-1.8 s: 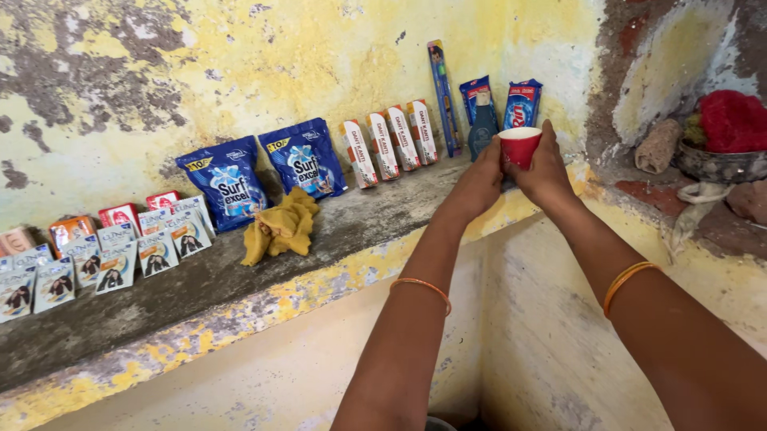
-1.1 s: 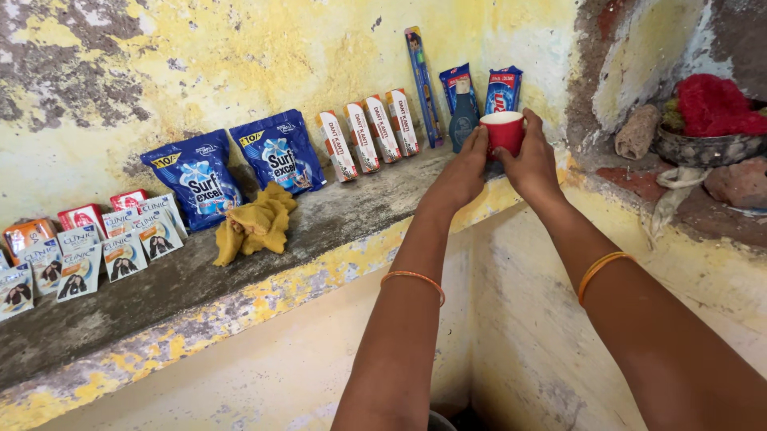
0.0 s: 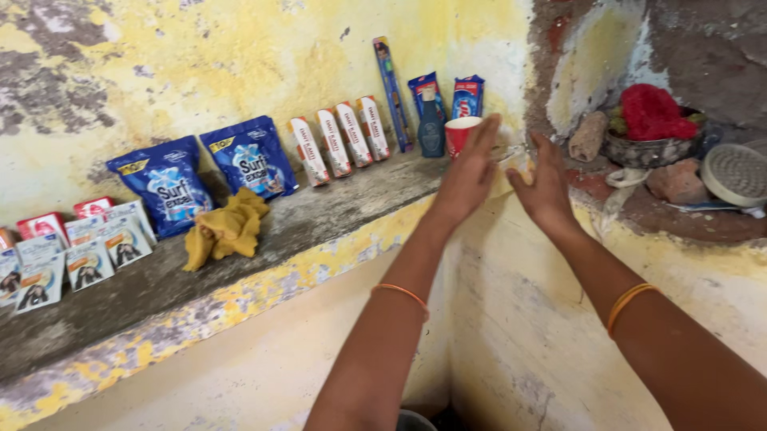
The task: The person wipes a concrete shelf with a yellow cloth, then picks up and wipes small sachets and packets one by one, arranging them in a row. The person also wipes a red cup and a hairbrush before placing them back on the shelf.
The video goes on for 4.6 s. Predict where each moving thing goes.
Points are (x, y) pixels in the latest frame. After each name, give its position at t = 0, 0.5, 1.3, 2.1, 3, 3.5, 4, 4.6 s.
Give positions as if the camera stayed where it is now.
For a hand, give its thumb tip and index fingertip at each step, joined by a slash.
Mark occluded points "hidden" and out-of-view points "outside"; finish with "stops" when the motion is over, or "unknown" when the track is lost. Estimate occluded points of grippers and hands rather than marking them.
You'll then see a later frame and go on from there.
tan scrubber: (587, 136) (599, 112) (424, 131) (221, 218) (427, 174) (418, 173) (414, 173) (422, 168)
yellow cloth: (225, 229) (225, 229) (225, 229) (257, 230) (282, 189) stops
left hand: (492, 162)/(498, 112) (555, 148)/(560, 105) (431, 143)/(416, 130) (244, 229)/(218, 201) (414, 188)/(411, 152) (406, 194)/(410, 159) (406, 194)/(410, 158) (444, 178)/(454, 133)
right hand: (508, 171)/(534, 128) (565, 167)/(569, 133) (439, 122)/(442, 119) (239, 209)/(237, 180) (425, 181)/(433, 159) (428, 184)/(428, 164) (428, 181)/(430, 153) (483, 177)/(496, 126)

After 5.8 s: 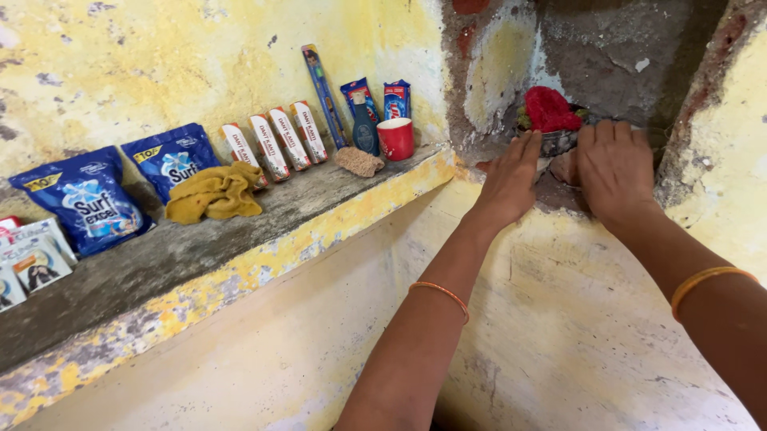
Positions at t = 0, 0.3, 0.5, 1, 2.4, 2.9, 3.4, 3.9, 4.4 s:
yellow cloth: (216, 193) (216, 193) (216, 193) (216, 193) (301, 186) (307, 167) (317, 184) (312, 199) (299, 197)
round white hairbrush: hidden (490, 125) (385, 151) (294, 203) (300, 211) (302, 201) (301, 205) (289, 200) (297, 212)
left hand: (522, 186)/(538, 131) (462, 167)/(461, 114) (366, 171)/(355, 120) (279, 218)/(267, 174) (325, 219)/(285, 190) (327, 222)/(284, 192) (326, 226)/(283, 193) (326, 227)/(277, 193) (324, 225)/(272, 193)
right hand: (590, 160)/(595, 142) (500, 151)/(503, 129) (398, 174)/(399, 154) (305, 225)/(300, 205) (296, 191)/(295, 177) (294, 166)/(304, 160) (292, 176)/(302, 170) (307, 201)/(313, 188) (304, 196)/(309, 189)

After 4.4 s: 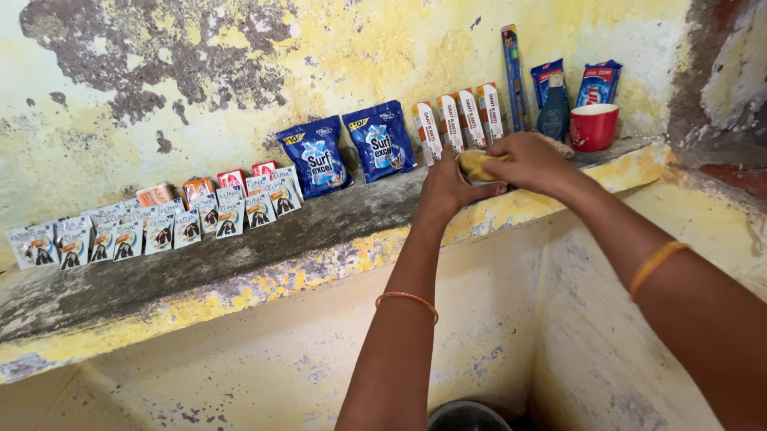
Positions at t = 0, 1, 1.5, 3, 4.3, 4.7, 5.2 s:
yellow cloth: (479, 164) (508, 171) (495, 132) (359, 179) stops
blue Surf Excel packet: (315, 157) (315, 157) (315, 157) (324, 160) (326, 156) (341, 158) (327, 155)
left hand: (504, 195)/(459, 156) (483, 187)/(473, 162) (449, 160)/(450, 131) (303, 148)/(295, 124) (307, 166)/(305, 137) (325, 155)/(328, 114) (484, 108)/(488, 71)
right hand: (489, 164)/(493, 158) (498, 171)/(507, 153) (488, 124)/(509, 110) (333, 161)/(343, 147) (341, 159)/(347, 148) (366, 131)/(369, 121) (531, 97)/(531, 84)

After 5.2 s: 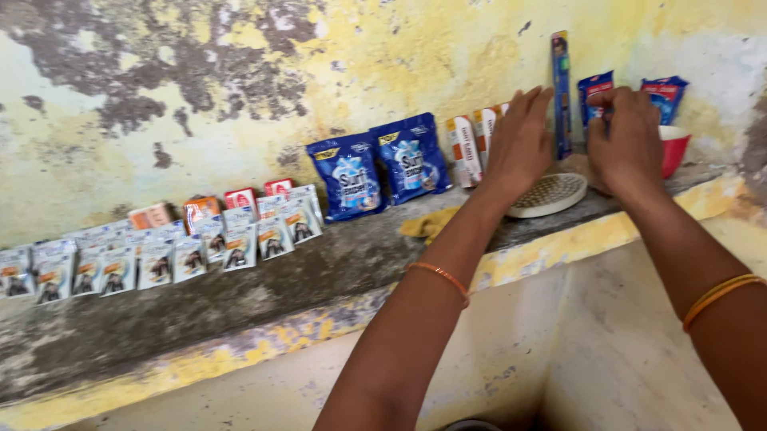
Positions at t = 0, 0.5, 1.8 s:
blue Rin soap packet: (664, 98) (662, 101) (573, 50)
left hand: (540, 132)/(548, 91) (644, 108)/(654, 66) (564, 104)/(544, 31)
right hand: (598, 121)/(598, 106) (674, 105)/(676, 90) (585, 59)/(629, 42)

